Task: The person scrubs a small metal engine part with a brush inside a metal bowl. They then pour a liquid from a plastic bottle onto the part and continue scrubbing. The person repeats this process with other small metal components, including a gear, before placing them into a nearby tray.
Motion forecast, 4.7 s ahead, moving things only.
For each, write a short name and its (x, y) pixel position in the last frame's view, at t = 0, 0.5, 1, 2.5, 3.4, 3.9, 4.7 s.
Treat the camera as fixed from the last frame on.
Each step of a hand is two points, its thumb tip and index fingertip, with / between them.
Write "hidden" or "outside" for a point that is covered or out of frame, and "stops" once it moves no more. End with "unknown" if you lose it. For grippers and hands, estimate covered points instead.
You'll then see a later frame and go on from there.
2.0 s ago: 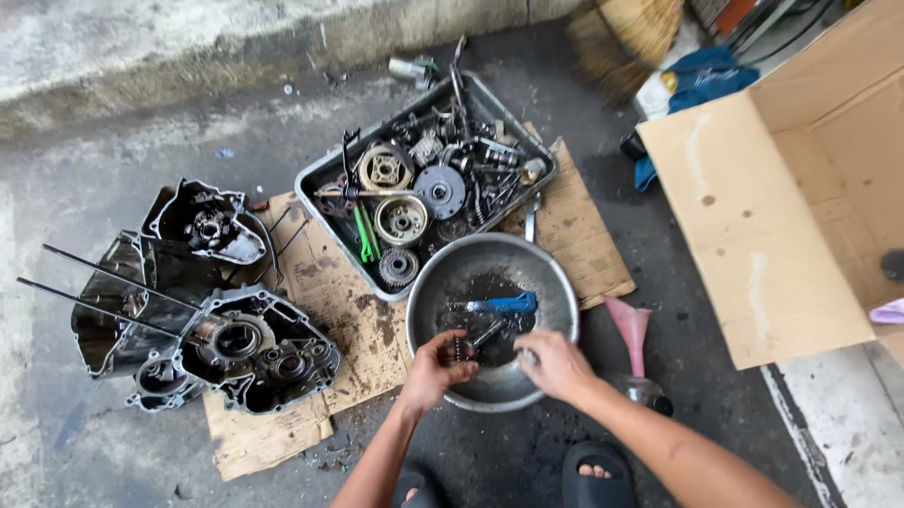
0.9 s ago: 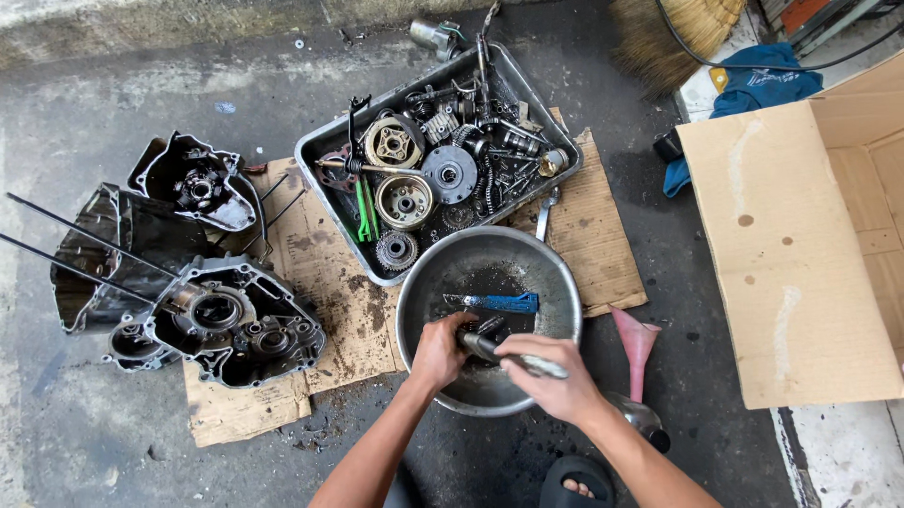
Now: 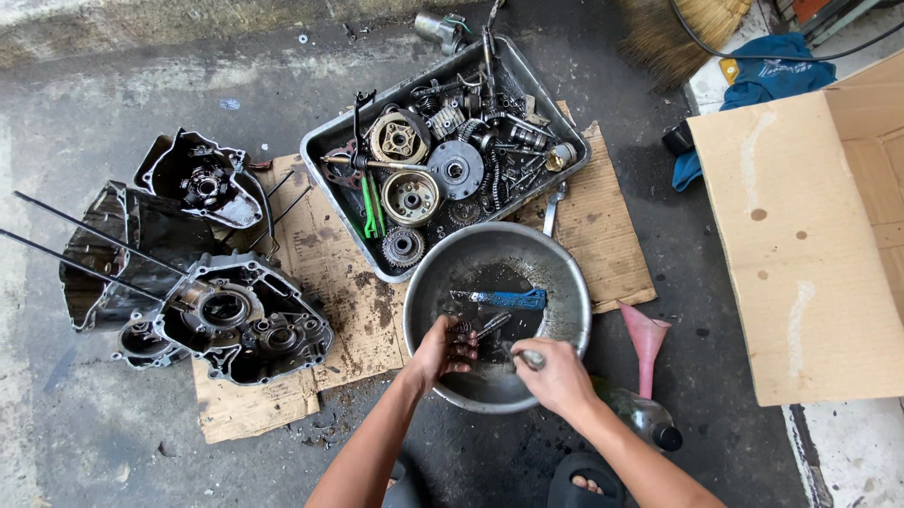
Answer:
paintbrush with a pale worn handle: (525, 358) (517, 348) (522, 344) (544, 347) (536, 329) (526, 334) (526, 334)
left hand: (460, 324)/(477, 341) (463, 321)/(480, 352) (464, 317)/(493, 353) (479, 356)/(477, 330) (457, 351)/(466, 326) (466, 347)/(466, 327) (464, 354)/(455, 329)
right hand: (520, 368)/(513, 362) (513, 356)/(508, 350) (513, 357)/(508, 347) (530, 361)/(517, 356) (558, 306)/(556, 299) (482, 205)/(489, 185) (568, 309)/(556, 310)

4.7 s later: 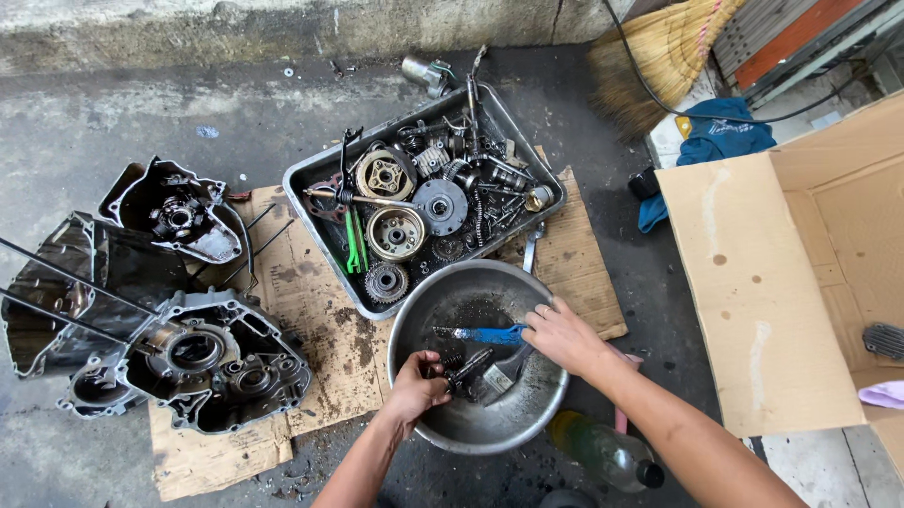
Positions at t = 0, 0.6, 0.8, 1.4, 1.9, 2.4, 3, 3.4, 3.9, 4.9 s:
paintbrush with a pale worn handle: (508, 370) (529, 375) (537, 382) (521, 369) (523, 359) (515, 359) (515, 373) (511, 360) (507, 365) (509, 378)
dark gear on a short shaft: (463, 373) (470, 371) (474, 369) (486, 369) (476, 363) (472, 366) (466, 369) (464, 367) (465, 366) (486, 357)
left hand: (447, 390)/(438, 364) (461, 401)/(459, 364) (461, 400)/(461, 366) (462, 388)/(473, 368) (456, 387)/(460, 360) (459, 382)/(457, 357) (456, 358)/(469, 366) (452, 359)/(466, 369) (448, 358)/(464, 364) (461, 390)/(464, 346)
right hand: (548, 342)/(536, 344) (529, 392)/(521, 386) (537, 387)/(527, 387) (520, 386)/(508, 387) (518, 380)/(506, 385) (518, 377)/(510, 380) (511, 386)/(504, 383) (515, 371)/(509, 371) (512, 379)/(508, 377) (512, 382)/(503, 384)

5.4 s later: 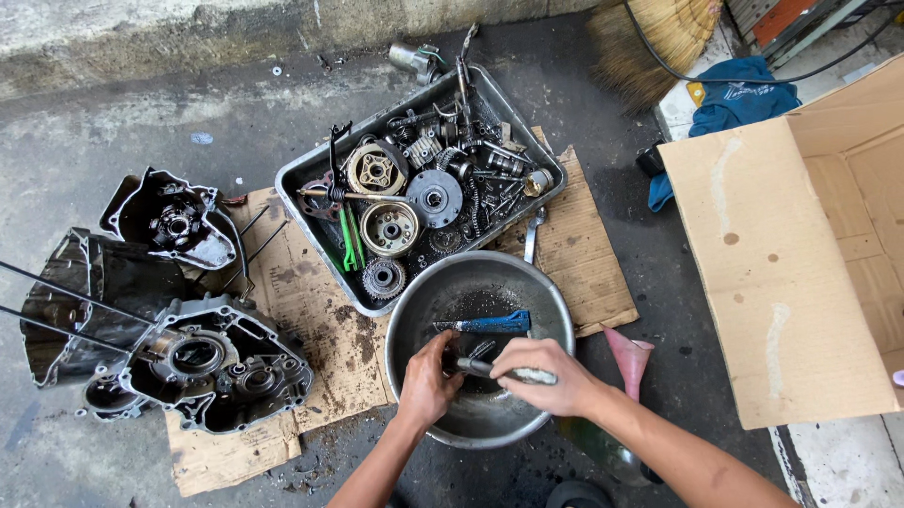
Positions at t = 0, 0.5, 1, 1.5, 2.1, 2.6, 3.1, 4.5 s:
paintbrush with a pale worn handle: (506, 371) (539, 341) (497, 382) stops
round metal bowl: (480, 349) (479, 350) (458, 376) stops
dark metal timing chain: (475, 210) (475, 210) (475, 210) (476, 210) (444, 320) (434, 364) (422, 369) (419, 372)
short steel camshaft: (506, 164) (506, 164) (506, 164) (506, 164) (506, 164) (506, 164) (506, 168) (452, 352)
left hand: (462, 382)/(455, 340) (448, 382)/(442, 359) (425, 388)/(405, 374) (425, 383)/(408, 369) (418, 339)/(442, 341) (442, 385)/(425, 391) (424, 389)/(407, 401) (417, 383)/(394, 350)
right hand: (505, 385)/(494, 379) (562, 316)/(564, 305) (518, 276)/(521, 276) (474, 240)/(476, 225) (465, 288)/(459, 276) (477, 193)/(471, 183) (492, 193)/(496, 182) (456, 375)/(454, 370)

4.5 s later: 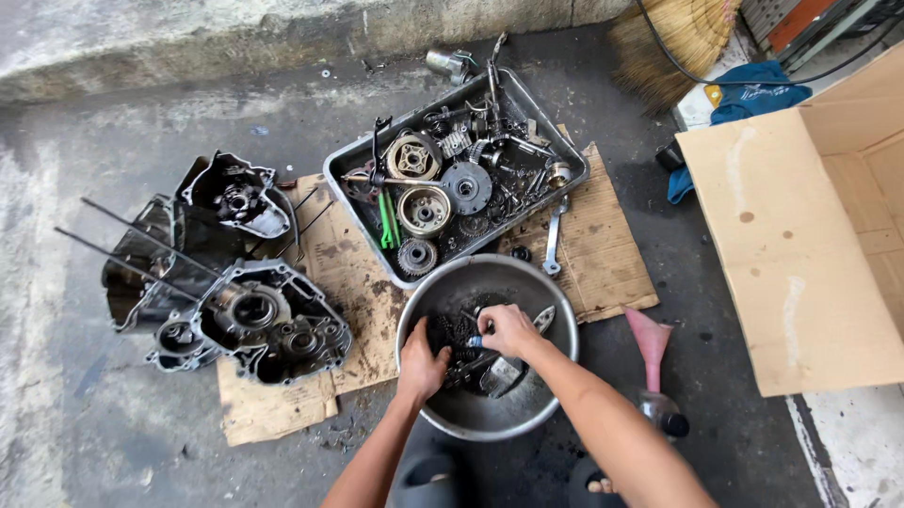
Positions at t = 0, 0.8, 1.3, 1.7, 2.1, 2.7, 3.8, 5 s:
paintbrush with a pale worn handle: (517, 356) (517, 356) (529, 401) (524, 369) (518, 363) (508, 375) (516, 366) (539, 379)
left hand: (446, 351)/(425, 322) (474, 356)/(481, 343) (464, 345)/(467, 340) (465, 336)/(480, 349) (448, 332)/(483, 340) (444, 334)/(482, 341) (459, 351)/(478, 347) (485, 369)/(485, 352)
right hand: (483, 344)/(481, 340) (551, 362)/(537, 347) (512, 406)/(508, 400) (518, 382)/(513, 370) (505, 370)/(501, 362) (504, 379)/(496, 375) (506, 377)/(502, 367) (526, 393)/(522, 380)

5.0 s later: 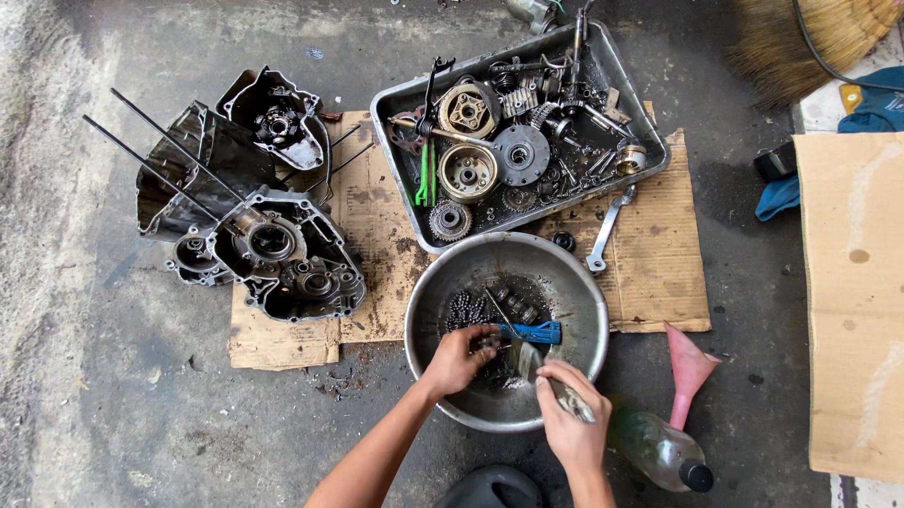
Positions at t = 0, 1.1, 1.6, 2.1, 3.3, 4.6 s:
paintbrush with a pale worn handle: (552, 381) (545, 393) (556, 380) (567, 368) (548, 358) (555, 360)
short steel camshaft: (518, 306) (516, 307) (516, 319) (508, 320) (497, 329) (492, 340)
left hand: (496, 356)/(500, 337) (545, 330)/(505, 286) (507, 356)/(521, 308) (497, 348)/(524, 306) (491, 359)/(514, 320) (481, 342)/(503, 326)
right hand: (534, 394)/(533, 380) (535, 397)/(531, 392) (547, 387)/(542, 382) (550, 378)/(547, 370) (541, 365)/(537, 355) (536, 374)/(530, 364)

